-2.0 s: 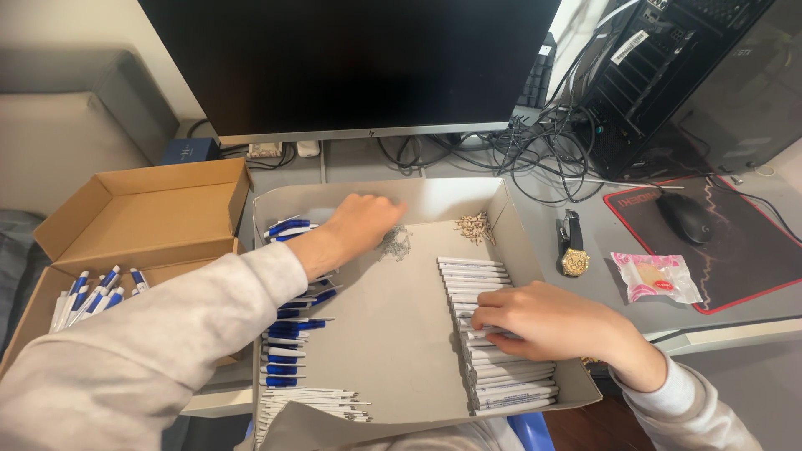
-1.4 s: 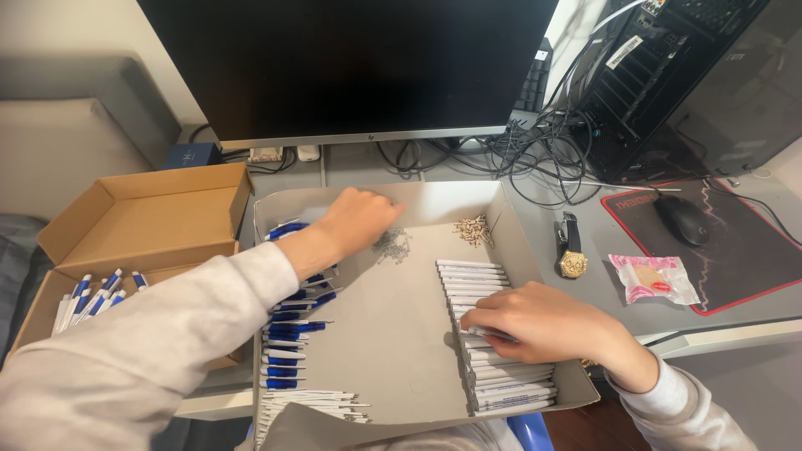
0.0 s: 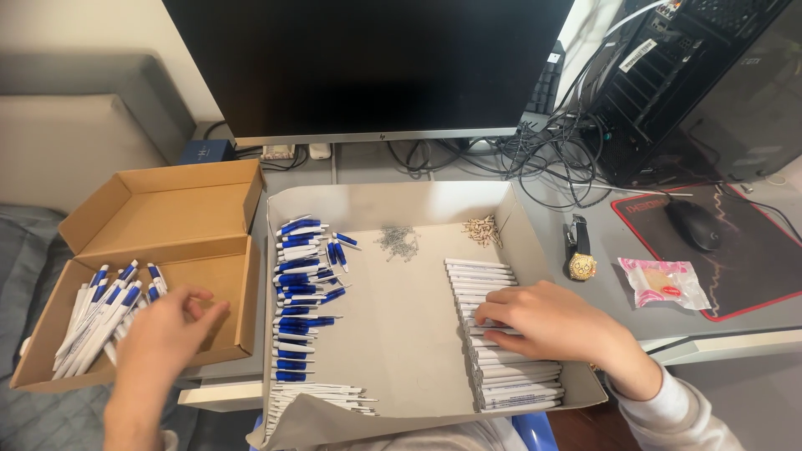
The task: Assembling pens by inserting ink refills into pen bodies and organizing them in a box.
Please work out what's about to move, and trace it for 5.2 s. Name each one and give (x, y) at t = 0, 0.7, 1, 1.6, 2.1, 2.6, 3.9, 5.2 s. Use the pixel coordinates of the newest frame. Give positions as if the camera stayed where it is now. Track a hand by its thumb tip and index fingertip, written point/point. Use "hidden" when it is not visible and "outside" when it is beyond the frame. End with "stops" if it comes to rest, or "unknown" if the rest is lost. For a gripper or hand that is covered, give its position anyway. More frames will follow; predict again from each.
open brown cardboard box: (155, 257) (155, 258) (156, 257) (156, 257) (171, 259) stops
white pen barrel: hidden hidden hidden hidden hidden hidden (209, 274) (408, 309)
blue pen cap with white clip: hidden hidden hidden hidden hidden hidden (160, 234) (354, 301)
left hand: (224, 304)/(210, 305) (236, 317)/(238, 328) (236, 319)/(240, 325) (234, 325)/(236, 344) (241, 335)/(250, 345) (247, 326)/(243, 351) (219, 294)/(221, 294) (409, 321)/(411, 316)
right hand: (488, 336)/(484, 326) (482, 326)/(480, 324) (484, 326)/(481, 325) (484, 324)/(479, 324) (484, 325)/(477, 324) (483, 325)/(480, 325) (485, 326)/(480, 324) (445, 336)/(437, 309)

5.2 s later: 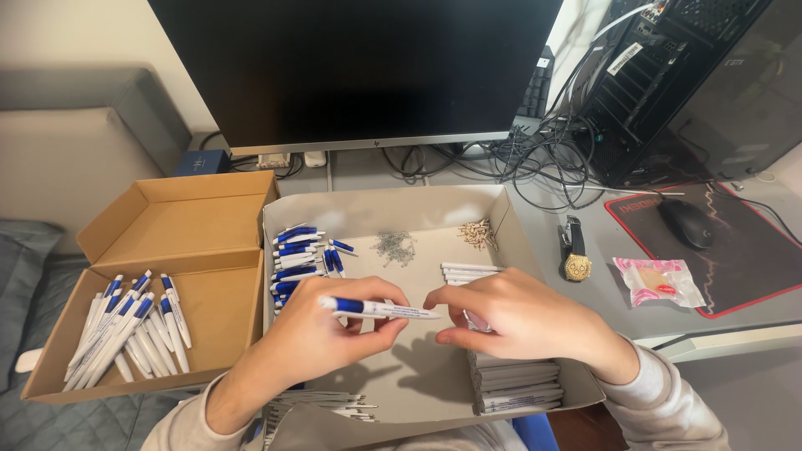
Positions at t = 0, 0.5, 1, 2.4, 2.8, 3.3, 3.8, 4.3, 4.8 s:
white pen barrel: (401, 312) (426, 319) (443, 338) stops
blue pen cap with white clip: (347, 306) (361, 321) (385, 348) (391, 345) stops
left hand: (403, 323)/(404, 318) (389, 334)/(394, 323) (375, 360)/(382, 351) (380, 357)/(389, 345) stops
right hand: (440, 338)/(431, 312) (463, 325)/(472, 334) (474, 341)/(496, 349) (473, 330)/(474, 338) (474, 328)/(490, 343) (473, 328)/(493, 344) (473, 328)/(492, 343) (475, 327)/(498, 346) (474, 328)/(500, 342)

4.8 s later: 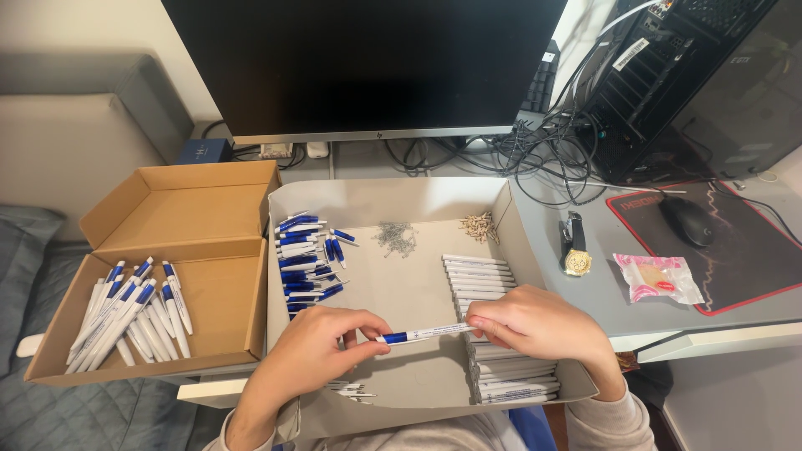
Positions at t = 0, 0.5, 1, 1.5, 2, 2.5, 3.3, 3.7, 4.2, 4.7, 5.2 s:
left hand: (387, 346)/(388, 341) (384, 340)/(386, 347) (382, 337)/(382, 353) (381, 337)/(382, 358) (381, 330)/(378, 360) (387, 349)/(393, 331) (385, 341)/(386, 341) (386, 339)/(387, 345) (386, 340)/(387, 345) (386, 341)/(390, 336) (387, 344)/(389, 337)
right hand: (474, 321)/(500, 335) (474, 322)/(492, 333) (473, 323)/(481, 333) (472, 332)/(478, 327) (474, 330)/(477, 323) (472, 326)/(473, 329) (473, 325)/(481, 335) (471, 331)/(475, 330) (471, 335)/(480, 329) (471, 333)/(478, 329) (471, 328)/(473, 333)

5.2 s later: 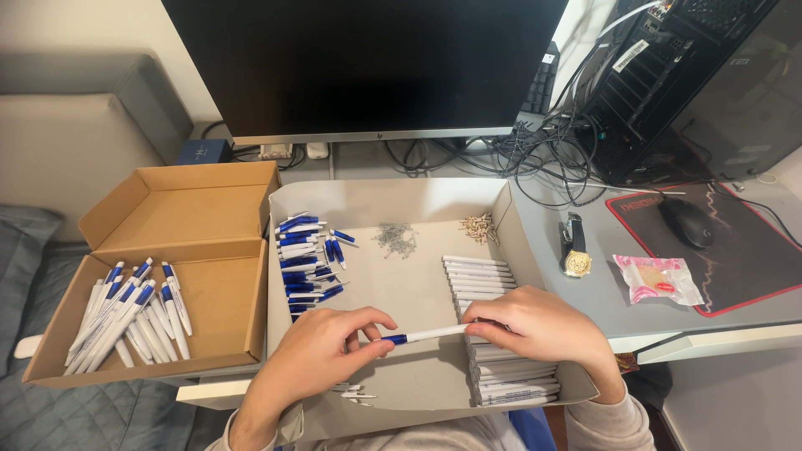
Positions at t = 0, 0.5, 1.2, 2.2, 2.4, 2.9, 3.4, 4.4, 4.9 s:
right hand: (471, 328)/(473, 333) (472, 324)/(486, 338) (471, 331)/(477, 332) (471, 333)/(478, 334) (471, 332)/(474, 335) (472, 323)/(495, 343) (471, 327)/(492, 339) (472, 336)/(482, 331) (471, 334)/(480, 330)

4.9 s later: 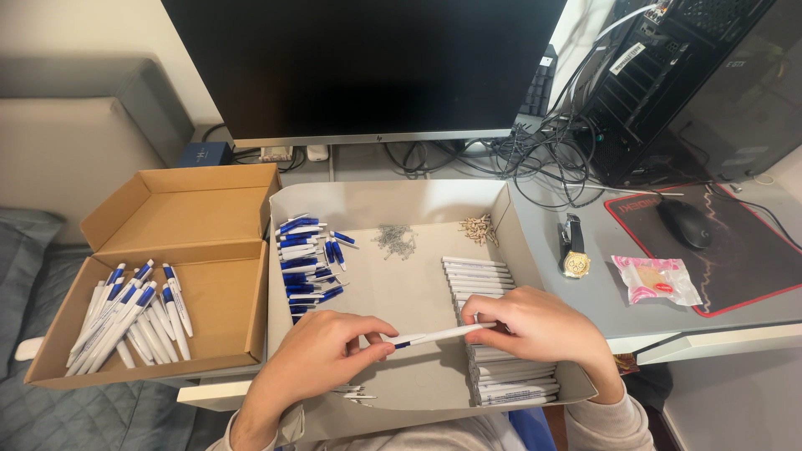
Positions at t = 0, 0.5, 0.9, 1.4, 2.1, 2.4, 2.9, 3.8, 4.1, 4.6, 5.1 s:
right hand: (470, 334)/(480, 331) (471, 325)/(482, 334) (473, 322)/(495, 340) (472, 329)/(478, 334) (470, 334)/(479, 331) (470, 336)/(480, 331) (471, 329)/(476, 329) (471, 330)/(476, 332) (472, 332)/(476, 330) (470, 335)/(480, 330) (472, 330)/(474, 329)

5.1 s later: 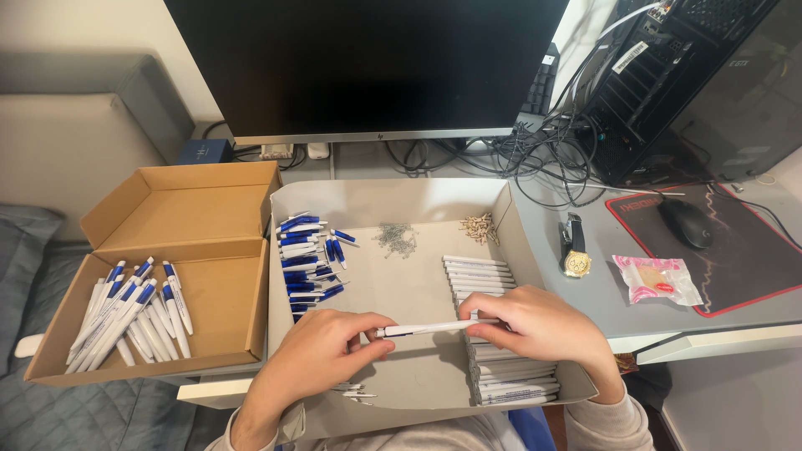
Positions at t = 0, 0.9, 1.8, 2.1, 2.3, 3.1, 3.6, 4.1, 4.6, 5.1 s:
white pen barrel: (447, 326) (448, 326) (459, 306) (476, 291) (477, 291) (468, 304) (466, 307) stops
blue pen cap with white clip: (397, 331) (399, 331) (383, 306) (379, 300) (375, 298) (402, 245) (464, 197) (485, 197) (439, 201) (391, 206)
left hand: (389, 343)/(393, 341) (381, 332)/(385, 355) (366, 310)/(385, 313) (360, 304)/(380, 309) (360, 304)/(377, 303) (384, 251)/(398, 239) (450, 198)/(454, 198) (477, 188)/(477, 194) (474, 182)/(476, 190) (356, 208)/(374, 202)
right hand: (472, 329)/(474, 328) (472, 330)/(474, 329) (476, 317)/(478, 315) (483, 307)/(477, 305) (483, 307)/(480, 304) (480, 314)/(479, 315) stops

